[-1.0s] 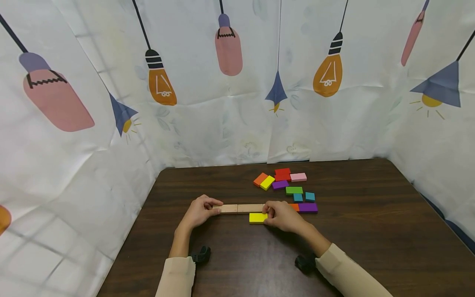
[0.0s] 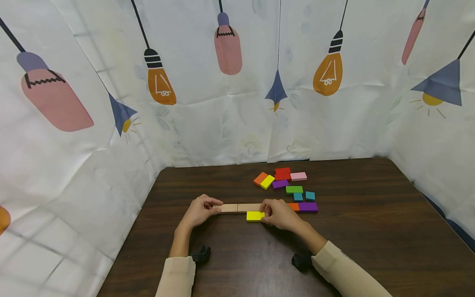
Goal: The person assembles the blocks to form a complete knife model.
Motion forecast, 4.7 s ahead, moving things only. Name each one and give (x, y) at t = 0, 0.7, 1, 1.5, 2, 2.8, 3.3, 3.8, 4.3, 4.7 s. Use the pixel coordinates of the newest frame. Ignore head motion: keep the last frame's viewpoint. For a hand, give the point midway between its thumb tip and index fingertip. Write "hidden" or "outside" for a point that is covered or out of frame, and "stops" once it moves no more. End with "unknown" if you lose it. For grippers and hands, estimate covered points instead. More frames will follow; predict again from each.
right hand: (254, 219) (254, 220) (254, 220) (263, 206) (294, 184) (295, 191) (295, 192) (298, 190) (302, 190) (301, 193)

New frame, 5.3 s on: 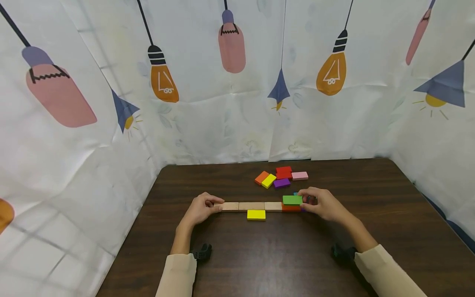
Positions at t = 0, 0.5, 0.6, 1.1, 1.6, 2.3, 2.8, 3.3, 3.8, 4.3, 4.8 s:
green rectangular block: (292, 200) (285, 216) (284, 218) (279, 218) (278, 216) stops
right hand: (294, 204) (286, 218) (284, 220) (280, 221) (279, 219) (276, 218) (275, 218) (274, 218) (274, 218) (282, 198) (300, 176)

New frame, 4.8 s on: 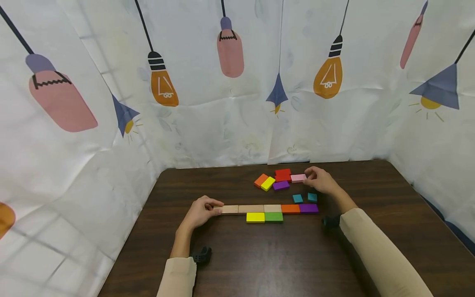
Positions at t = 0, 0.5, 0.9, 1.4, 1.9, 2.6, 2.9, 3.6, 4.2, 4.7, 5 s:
pink rectangular block: (299, 178) (299, 178) (300, 179) (300, 178) (307, 189) (301, 212) (297, 216) (295, 220) (293, 219) stops
right hand: (298, 178) (298, 178) (299, 181) (299, 180) (307, 191) (300, 214) (296, 217) (294, 222) stops

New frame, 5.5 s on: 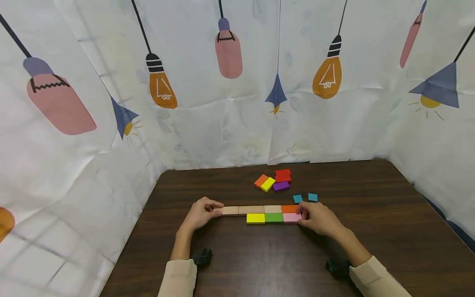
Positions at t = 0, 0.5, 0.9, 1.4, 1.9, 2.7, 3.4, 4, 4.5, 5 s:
purple rectangular block: (281, 186) (281, 186) (281, 186) (281, 186) (281, 186) (282, 187) (286, 185) (290, 200) (283, 221) (273, 229)
right hand: (292, 221) (292, 220) (292, 210) (286, 190) (281, 186) (281, 190) (285, 188) (290, 205) (284, 225) (274, 233)

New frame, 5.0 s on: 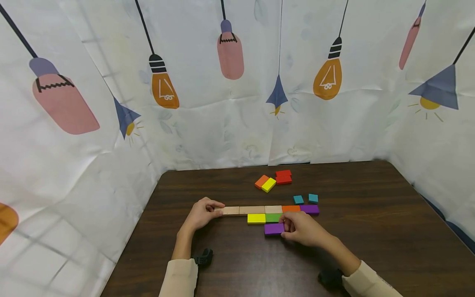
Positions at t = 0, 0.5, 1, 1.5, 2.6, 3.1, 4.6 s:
purple rectangular block: (275, 229) (267, 230) (261, 230) (259, 229) stops
right hand: (275, 233) (266, 235) (260, 234) (258, 233) (255, 231) (255, 231) (280, 184)

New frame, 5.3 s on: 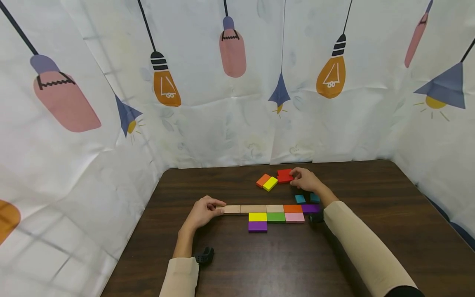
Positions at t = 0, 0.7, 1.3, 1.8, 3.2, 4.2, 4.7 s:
red rectangular block: (286, 179) (286, 180) (287, 182) (290, 181) (283, 226) (280, 228) (278, 229)
right hand: (284, 180) (285, 181) (287, 183) (289, 184) (284, 230) (280, 231) (278, 232)

